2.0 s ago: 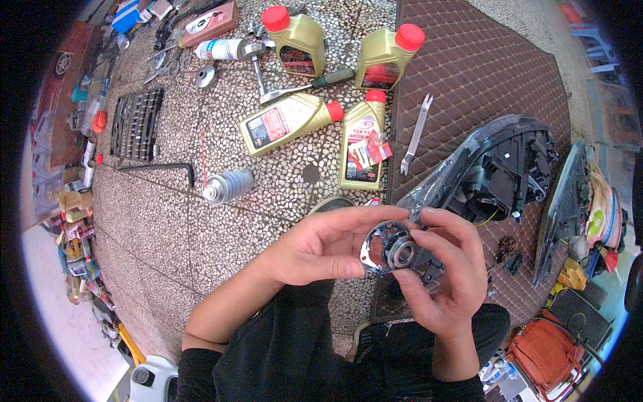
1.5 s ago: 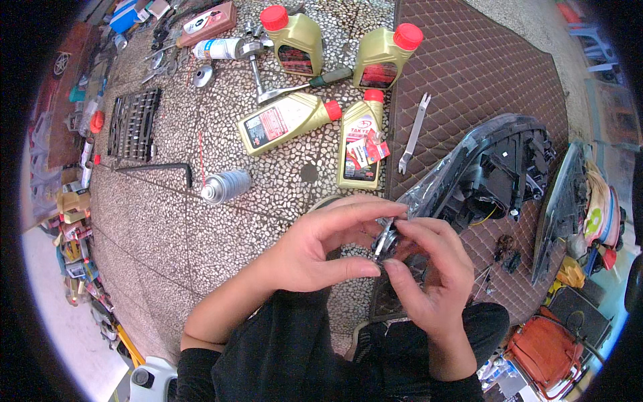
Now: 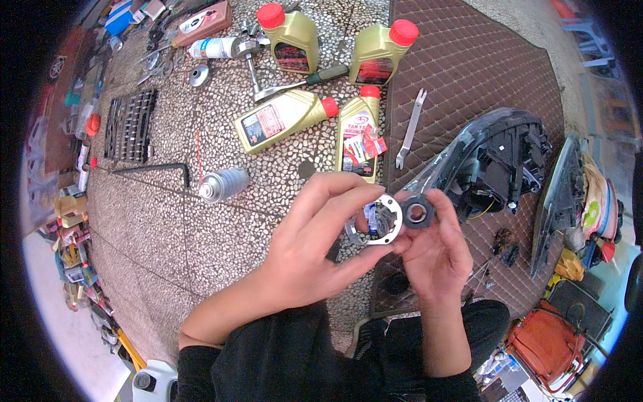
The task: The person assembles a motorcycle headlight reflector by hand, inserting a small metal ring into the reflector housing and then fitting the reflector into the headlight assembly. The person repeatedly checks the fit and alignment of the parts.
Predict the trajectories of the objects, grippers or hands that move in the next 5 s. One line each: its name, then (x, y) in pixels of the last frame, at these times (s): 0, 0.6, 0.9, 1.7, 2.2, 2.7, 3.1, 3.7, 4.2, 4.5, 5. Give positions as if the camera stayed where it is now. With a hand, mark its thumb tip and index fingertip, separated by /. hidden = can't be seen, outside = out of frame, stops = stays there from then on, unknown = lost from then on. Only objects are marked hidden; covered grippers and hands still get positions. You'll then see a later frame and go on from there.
chrome retaining ring: (375, 220) (381, 229) (379, 231) (399, 235) (393, 250) (392, 256) (391, 257) (392, 255) (392, 261) (393, 267) (392, 258)
black round bulb adapter: (417, 212) (402, 233) (394, 234) (403, 239) (396, 256) (395, 257) (393, 259) (393, 256) (393, 263) (396, 270) (396, 261)
left hand: (378, 245)/(380, 191) (381, 250)/(396, 199) (381, 251)/(397, 197) (389, 270)/(404, 202) (378, 282)/(402, 220) (377, 296)/(405, 231) (375, 289)/(409, 228) (376, 287)/(410, 228) (376, 295)/(409, 231) (376, 297)/(410, 237) (382, 287)/(407, 227)
right hand: (446, 224)/(426, 186) (409, 234)/(411, 214) (401, 235)/(402, 212) (406, 248)/(406, 204) (399, 269)/(398, 213) (394, 267)/(394, 205) (393, 263)/(393, 204) (392, 262)/(384, 215) (390, 274)/(381, 231) (391, 279)/(377, 236) (396, 270)/(384, 220)

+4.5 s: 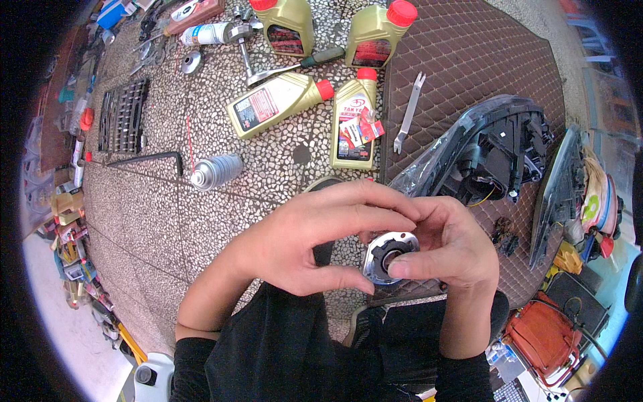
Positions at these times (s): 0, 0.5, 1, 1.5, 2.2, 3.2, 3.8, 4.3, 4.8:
chrome retaining ring: (391, 257) (389, 247) (390, 235) (395, 236) (391, 237) (389, 235) (392, 234) (392, 231) (391, 228)
black round bulb adapter: (394, 260) (393, 250) (395, 238) (396, 238) (393, 238) (391, 237) (395, 236) (395, 233) (394, 230)
left hand: (372, 289)/(408, 225) (378, 278)/(405, 215) (385, 274)/(395, 210) stops
right hand: (388, 270)/(373, 224) (393, 260)/(381, 206) (395, 250)/(396, 199) (399, 238)/(402, 215) (390, 233)/(395, 213) (396, 238)/(398, 214) (398, 235)/(403, 221) (401, 230)/(407, 219) (401, 228)/(400, 208)

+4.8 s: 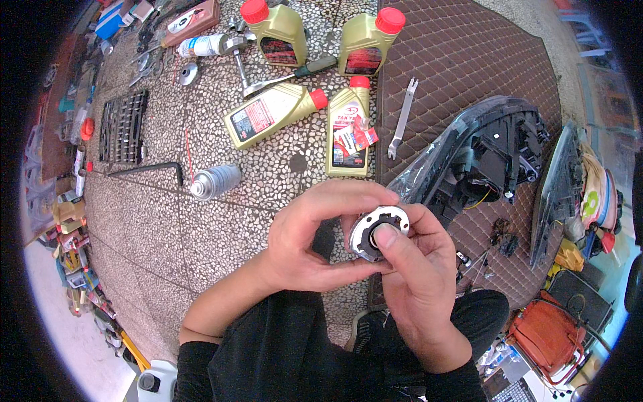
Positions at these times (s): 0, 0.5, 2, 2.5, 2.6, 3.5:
black round bulb adapter: (382, 235) (378, 233) (377, 234) (378, 231) (378, 231) (373, 225)

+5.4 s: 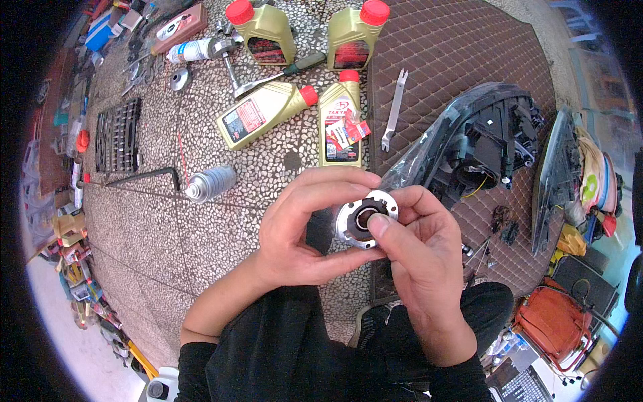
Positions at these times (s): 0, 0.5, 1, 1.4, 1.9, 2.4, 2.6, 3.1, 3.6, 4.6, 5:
chrome retaining ring: (367, 218) (384, 214) (431, 202) (449, 212) (452, 197) (454, 194) (453, 194) (449, 200) (456, 199) (455, 184) (458, 175)
black round bulb adapter: (368, 218) (389, 216) (436, 204) (453, 214) (459, 201) (462, 199) (461, 201) (458, 205) (464, 216) (445, 225) (457, 230)
left hand: (377, 253)/(365, 188) (371, 252)/(382, 180) (397, 226)/(418, 187) (448, 164)/(468, 139) (464, 169)/(479, 165) (467, 171)/(480, 174) (445, 192)/(460, 186) (446, 196)/(450, 186) (455, 192)/(460, 185) (453, 176)/(455, 171) (456, 168)/(459, 162)
right hand: (374, 219)/(378, 200) (390, 218)/(396, 203) (433, 203)/(436, 198) (451, 214)/(453, 211) (453, 201)/(455, 199) (458, 196)/(457, 194) (456, 197)/(456, 194) (452, 198)/(455, 193) (472, 216)/(460, 203) (442, 221)/(447, 223) (448, 184)/(462, 186)

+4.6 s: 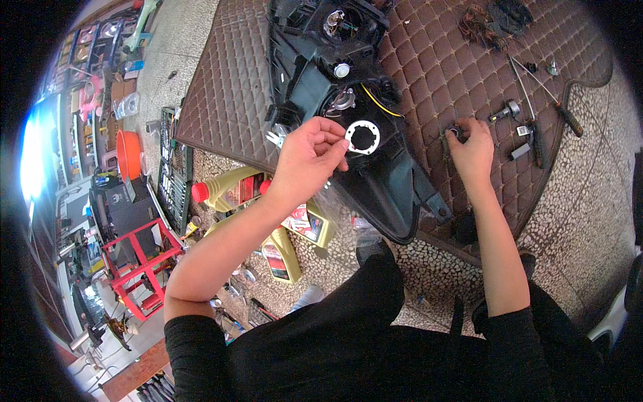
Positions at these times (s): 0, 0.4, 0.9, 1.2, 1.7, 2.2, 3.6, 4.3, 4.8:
chrome retaining ring: (362, 138) (353, 128) (351, 127) (350, 124) (348, 109) (343, 102) stops
left hand: (346, 144)/(343, 135) (337, 136)/(334, 127) (336, 134)/(331, 125) (335, 133)/(330, 125) (321, 130)/(321, 126) (323, 131)/(323, 128) (330, 124)/(324, 115) stops
right hand: (452, 130)/(460, 121) (358, 151)/(374, 120) (347, 146)/(366, 119) (345, 142)/(365, 115) (341, 125)/(365, 97) (337, 119)/(358, 91) (350, 116)/(356, 88) stops

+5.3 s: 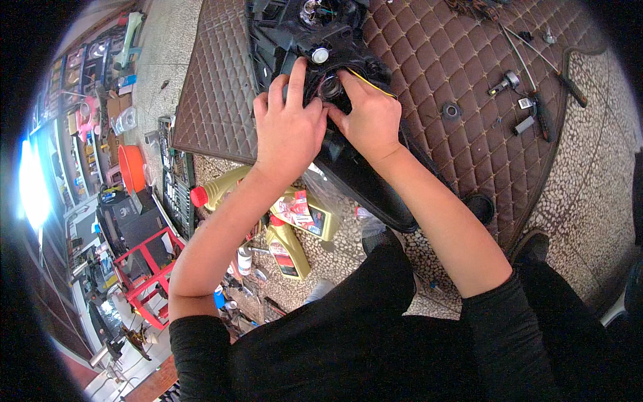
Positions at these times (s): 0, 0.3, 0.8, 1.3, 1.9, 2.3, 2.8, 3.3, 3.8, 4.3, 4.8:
chrome retaining ring: (331, 87) (330, 88) (330, 88) (337, 96) (459, 98) (508, 97) (476, 105) (395, 120) (384, 142) (377, 130) (383, 130)
black round bulb adapter: (451, 111) (451, 111) (451, 111) (451, 111) (451, 111) (439, 109) (419, 107) (342, 130) (348, 145) (375, 137) (385, 136)
left hand: (320, 114)/(314, 104) (321, 114)/(314, 105) (318, 115)/(312, 106) (314, 121)/(312, 109) (395, 111)/(412, 95) (436, 120)/(456, 102) (409, 119)/(425, 90) (343, 145)/(345, 114) (351, 165)/(353, 117) (367, 162)/(362, 104) (359, 145)/(369, 106)
right hand: (331, 107)/(341, 74) (329, 106)/(339, 73) (328, 104)/(339, 71) (336, 112)/(347, 75) (438, 102)/(472, 85) (493, 97)/(517, 90) (459, 108)/(482, 95) (380, 143)/(402, 97) (395, 160)/(370, 120) (364, 163)/(385, 103) (369, 158)/(397, 95)

